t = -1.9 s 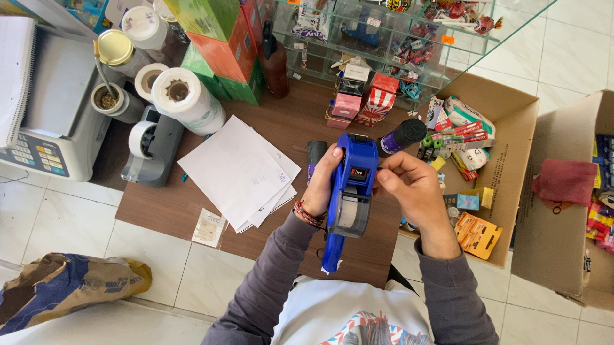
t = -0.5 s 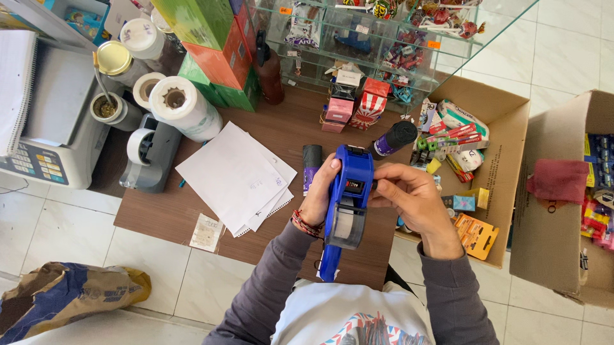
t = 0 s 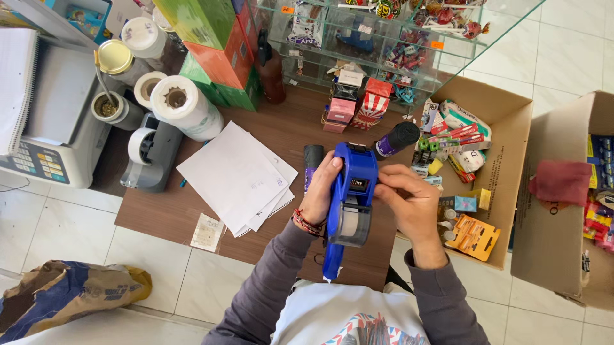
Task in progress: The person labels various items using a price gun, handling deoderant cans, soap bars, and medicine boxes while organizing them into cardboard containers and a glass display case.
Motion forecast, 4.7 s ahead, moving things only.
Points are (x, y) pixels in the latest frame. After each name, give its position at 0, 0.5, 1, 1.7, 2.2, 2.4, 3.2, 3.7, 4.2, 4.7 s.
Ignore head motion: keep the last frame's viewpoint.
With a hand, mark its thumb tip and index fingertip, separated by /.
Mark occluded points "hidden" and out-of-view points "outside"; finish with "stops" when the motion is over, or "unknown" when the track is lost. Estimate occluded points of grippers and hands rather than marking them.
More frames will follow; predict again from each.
blue price gun: (352, 195) (356, 195) (402, 211) (404, 224) (393, 209) (386, 207) (396, 221) (432, 234) (425, 233) (426, 239)
black roll with purple label: (313, 165) (313, 165) (313, 165) (317, 188) (319, 186) (321, 185) (314, 191) (321, 160) (324, 134) (324, 135)
left hand: (340, 160)/(354, 153) (340, 160)/(351, 151) (375, 200)/(367, 176) (326, 176)/(324, 172) (315, 167)/(329, 159) (315, 167)/(329, 155) (320, 162)/(331, 173) (340, 153)/(323, 148) (338, 148)/(327, 127) (353, 195)/(343, 174)
right hand: (374, 187)/(377, 177) (378, 212)/(371, 175) (387, 245)/(386, 226) (387, 258)/(374, 243) (369, 242)/(362, 248) (365, 240)/(358, 228) (379, 258)/(370, 251) (413, 266)/(403, 251) (407, 264)/(396, 252) (410, 269)/(398, 262)

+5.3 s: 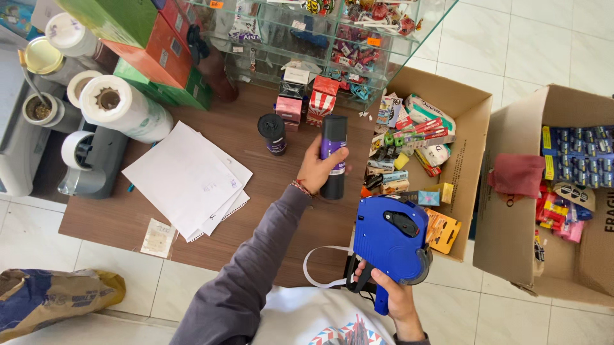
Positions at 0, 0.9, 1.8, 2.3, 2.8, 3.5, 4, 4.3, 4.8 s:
blue price gun: (391, 240) (384, 229) (379, 235) (384, 231) (378, 229) (364, 226) (354, 227) (333, 213) (332, 204)
black roll with purple label: (272, 134) (272, 134) (272, 134) (272, 134) (272, 134) (272, 134) (274, 137) (251, 117) (247, 102)
black roll with purple label: (333, 157) (321, 187) (319, 188) (315, 188) (318, 150) (315, 147) (319, 146) stops
left hand: (347, 150)/(342, 140) (317, 160)/(331, 163) (334, 178)/(330, 164) (334, 185)/(323, 163) (332, 162)/(318, 138) (323, 160)/(300, 141) (288, 150)/(270, 136) (268, 132)/(250, 117) (309, 158)/(298, 142)
right hand: (374, 269)/(366, 258) (358, 264)/(348, 256) (358, 272)/(353, 262) (368, 265)/(359, 256) (364, 262)/(355, 253) (356, 258)/(348, 246) (348, 259)/(340, 251) (333, 242)/(328, 235) (330, 230)/(335, 226)

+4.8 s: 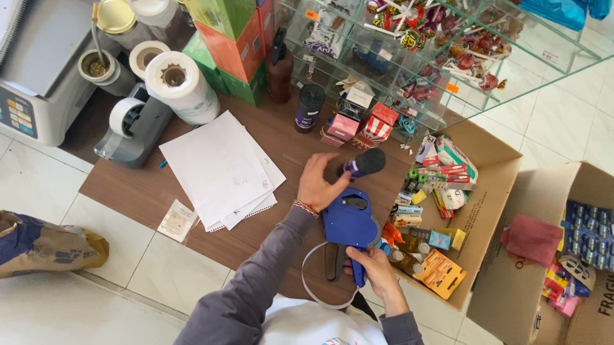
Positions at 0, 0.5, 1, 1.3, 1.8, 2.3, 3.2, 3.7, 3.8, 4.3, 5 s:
blue price gun: (349, 222) (349, 248) (322, 257) stops
black roll with purple label: (362, 165) (383, 160) (379, 166) (385, 175) (407, 148) (401, 139) stops
stack of white papers: (222, 170) (222, 170) (222, 170) (222, 170) (222, 170) (222, 170) (212, 176) (238, 184) (240, 183) (231, 178) (238, 183)
teal pen: (164, 164) (164, 164) (164, 164) (164, 164) (164, 164) (164, 164) (164, 164) (164, 164) (164, 164) (164, 164) (193, 159)
left hand: (348, 174)/(339, 156) (372, 200)/(347, 169) (365, 187)/(358, 168) (357, 200)/(354, 174) (313, 132)/(299, 106) (311, 146)/(300, 126) (227, 230)/(214, 211) (245, 247)/(240, 237) (247, 248)/(245, 243) (200, 204)/(199, 202) (192, 177)/(198, 171)
right hand: (348, 249)/(350, 246) (357, 233)/(392, 209) (357, 212)/(388, 210) (368, 175)/(374, 181) (378, 154)/(398, 152) (380, 168)/(405, 161) (252, 186)/(259, 155) (263, 163)/(258, 149) (257, 151)/(246, 142) (266, 183)/(261, 164) (258, 215)/(266, 182)

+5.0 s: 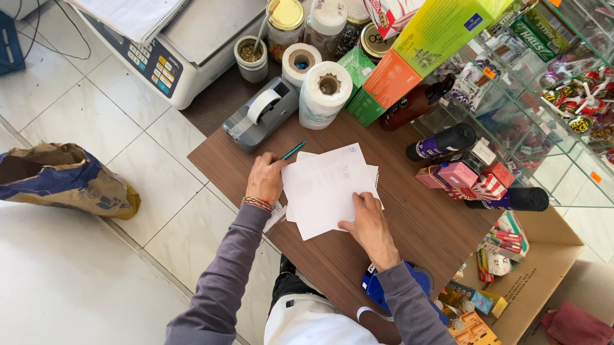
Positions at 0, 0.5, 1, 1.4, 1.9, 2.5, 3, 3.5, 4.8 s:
stack of white papers: (331, 190) (337, 196) (332, 192) (312, 176) (305, 172) stops
teal pen: (290, 153) (330, 175) (297, 163) stops
left hand: (278, 168)/(286, 165) (302, 183)/(320, 180) (315, 191)/(316, 158) (291, 184)/(280, 161) (308, 196)/(305, 188) (351, 240)/(350, 237) (394, 264)/(394, 261) (439, 297)/(433, 295) (472, 302)/(466, 297)
right hand: (340, 226)/(355, 196) (337, 237)/(358, 206) (334, 231)/(354, 203) (331, 207)/(347, 173) (364, 188)/(365, 183) (389, 153)/(386, 145) (422, 267)/(417, 261) (445, 325)/(438, 316) (425, 261)/(419, 245)

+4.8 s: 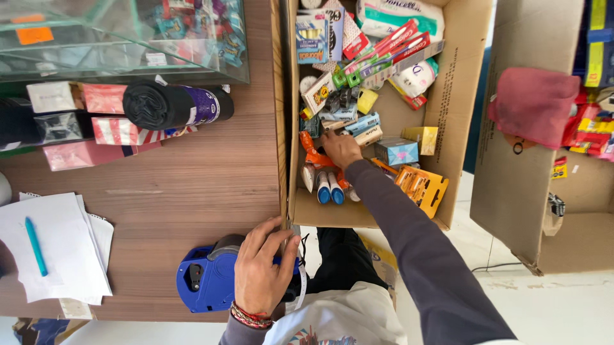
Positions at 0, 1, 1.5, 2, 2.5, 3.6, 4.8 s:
blue price gun: (216, 278) (216, 278) (228, 273) (219, 276) (244, 281) outside outside
black and white wrapped soap bar: hidden (221, 261) (162, 233) (158, 226) (77, 282) (100, 288) (82, 294)
left hand: (296, 238)/(292, 233) (229, 276)/(204, 223) (149, 235)/(157, 215) (141, 226)/(146, 212) (57, 283)/(91, 266) (76, 300)/(85, 265) (68, 311)/(67, 277)
right hand: (337, 145)/(322, 133) (256, 287)/(249, 251) (249, 297)/(269, 229) (233, 309)/(262, 279) (266, 318)/(273, 279) outside outside

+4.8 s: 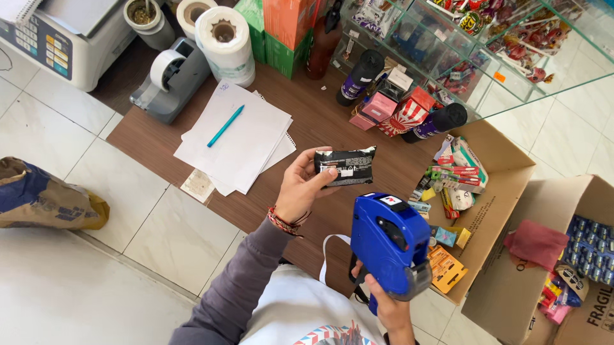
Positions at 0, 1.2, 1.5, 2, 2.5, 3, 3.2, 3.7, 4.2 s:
black and white wrapped soap bar: (344, 167) (341, 174) (345, 184) (342, 185) (324, 173) (323, 169) (324, 168) (324, 170) (328, 167)
left hand: (334, 170)/(332, 153) (322, 183)/(342, 181) (337, 199)/(349, 197) (335, 200)/(347, 198) (323, 172)/(315, 163) (313, 165)/(296, 146) (323, 176)/(316, 162) (316, 172)/(316, 167) (330, 187)/(326, 154)
right hand: (368, 275)/(360, 264) (376, 270)/(369, 256) (377, 270)/(370, 255) (375, 270)/(366, 258) (370, 269)/(362, 257) (370, 268)/(361, 258) (370, 266)/(360, 257) (373, 268)/(364, 258) (374, 270)/(364, 261)

